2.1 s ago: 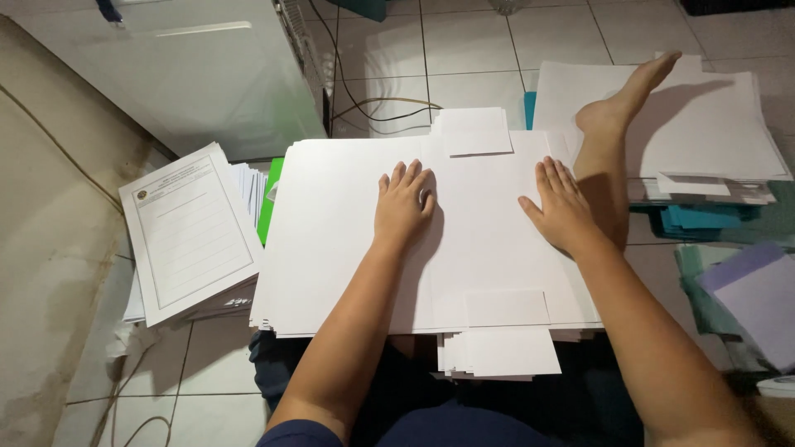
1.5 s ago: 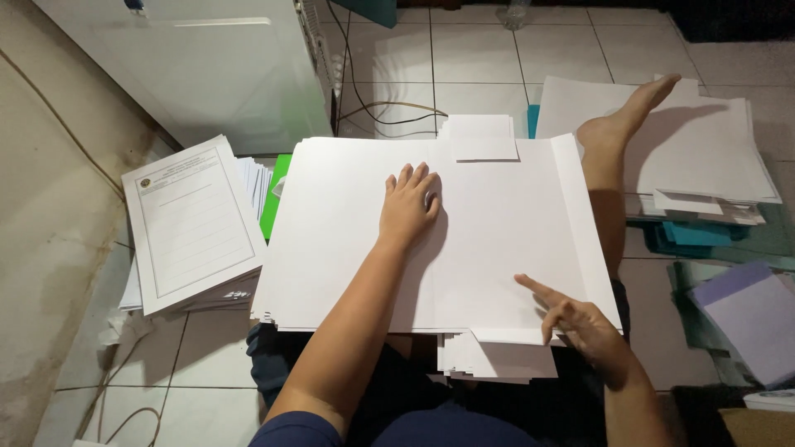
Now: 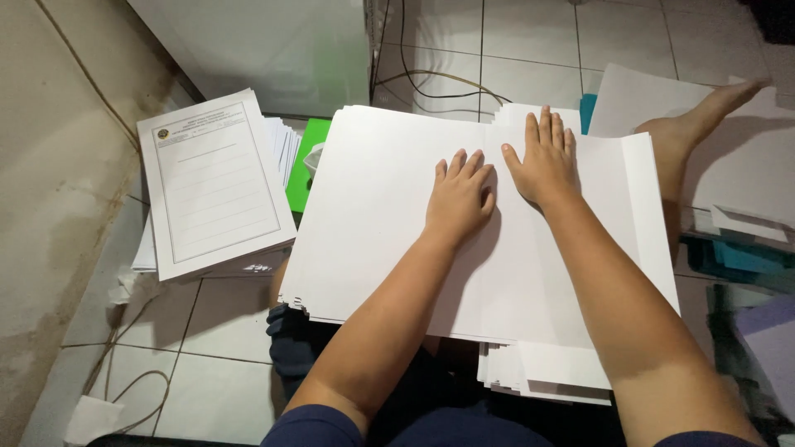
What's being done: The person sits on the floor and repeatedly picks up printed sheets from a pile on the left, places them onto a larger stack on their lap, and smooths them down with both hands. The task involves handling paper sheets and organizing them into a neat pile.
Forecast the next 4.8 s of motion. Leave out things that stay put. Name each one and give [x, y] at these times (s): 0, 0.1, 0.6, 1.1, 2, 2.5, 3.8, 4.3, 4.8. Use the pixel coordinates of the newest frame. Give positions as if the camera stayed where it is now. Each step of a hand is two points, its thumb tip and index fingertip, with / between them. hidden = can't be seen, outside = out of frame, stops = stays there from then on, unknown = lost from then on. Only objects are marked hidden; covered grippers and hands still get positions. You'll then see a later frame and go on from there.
white paper folder with printed cover: [215, 181] [215, 181] [215, 181] [215, 181] [215, 181] [215, 181] [203, 175] [199, 175] [151, 125]
left hand: [489, 193]/[491, 168] [489, 193]/[490, 168] [492, 191]/[494, 165] [489, 193]/[491, 171] [526, 185]/[508, 146] [478, 290]/[497, 264] [194, 233]/[157, 242] [143, 228]/[146, 229] [83, 260]/[95, 270]
right hand: [508, 143]/[536, 120] [507, 134]/[527, 122] [572, 176]/[601, 156] [540, 369]/[575, 282] [540, 297]/[556, 251] [526, 286]/[539, 241] [271, 212]/[276, 203] [269, 203]/[279, 186] [263, 153]/[269, 151]

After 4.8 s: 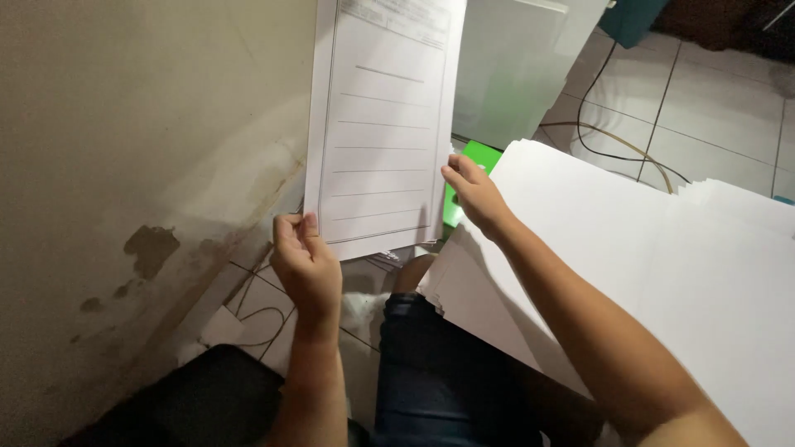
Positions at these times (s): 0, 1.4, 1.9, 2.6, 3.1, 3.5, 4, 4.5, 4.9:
white paper folder with printed cover: [383, 124] [766, 357] [753, 350] [756, 301] [666, 316] [643, 316] [636, 309] [630, 308] [627, 308]
left hand: [313, 215]/[315, 225] [654, 345]/[665, 295] [642, 346]/[656, 295] [624, 301]/[652, 292] [526, 209]/[537, 186] [669, 279]/[671, 249] [660, 283]/[671, 253] [665, 285]/[675, 255] [667, 289]/[678, 256]
right hand: [450, 170]/[447, 168] outside outside outside/[756, 335] [646, 379]/[625, 334] [638, 377]/[616, 352] [685, 387]/[698, 349] [774, 434]/outside [787, 431]/outside

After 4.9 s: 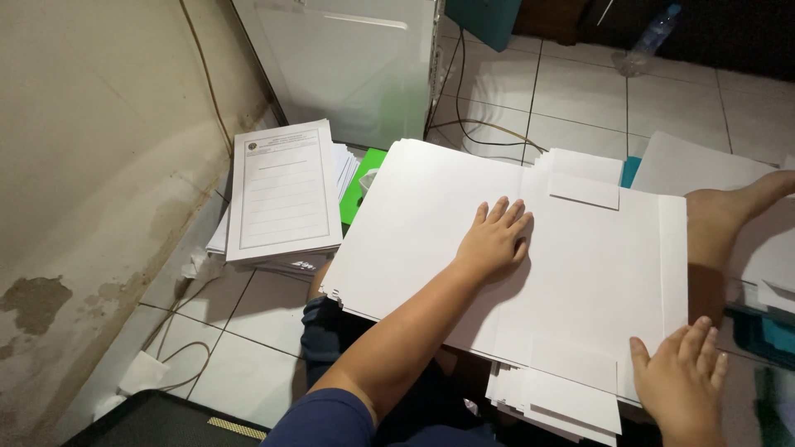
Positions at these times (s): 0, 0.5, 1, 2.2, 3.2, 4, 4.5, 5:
left hand: [523, 242]/[529, 214] [518, 235]/[517, 205] [518, 231]/[509, 198] stops
right hand: [634, 339]/[686, 329] [616, 325]/[654, 296] [620, 293]/[653, 266] [627, 289]/[655, 263] [554, 185]/[575, 178] [543, 362]/[564, 317] [552, 297]/[570, 259] [547, 200]/[566, 175]

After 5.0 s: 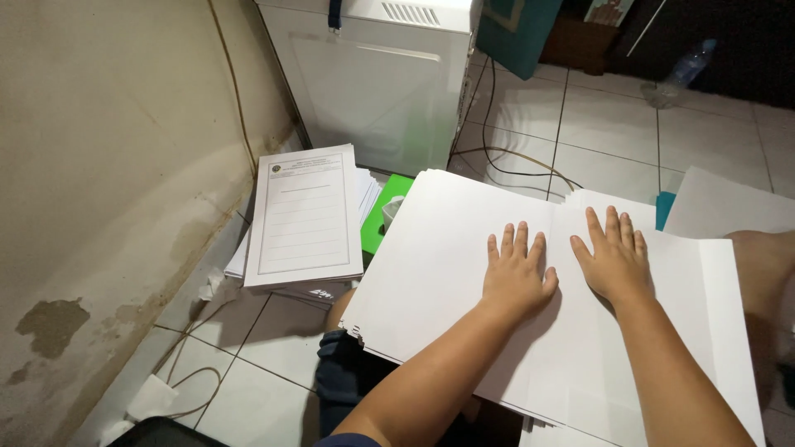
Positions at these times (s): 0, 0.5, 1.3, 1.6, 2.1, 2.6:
left hand: [552, 271]/[539, 235] [551, 269]/[539, 234] [549, 266]/[541, 234] [546, 266]/[539, 233] [552, 271]/[544, 239] [634, 267]/[635, 231]
right hand: [580, 238]/[600, 212] [635, 355]/[686, 331] [564, 294]/[582, 262] [603, 227]/[626, 208] [622, 370]/[680, 344] [617, 387]/[663, 356]

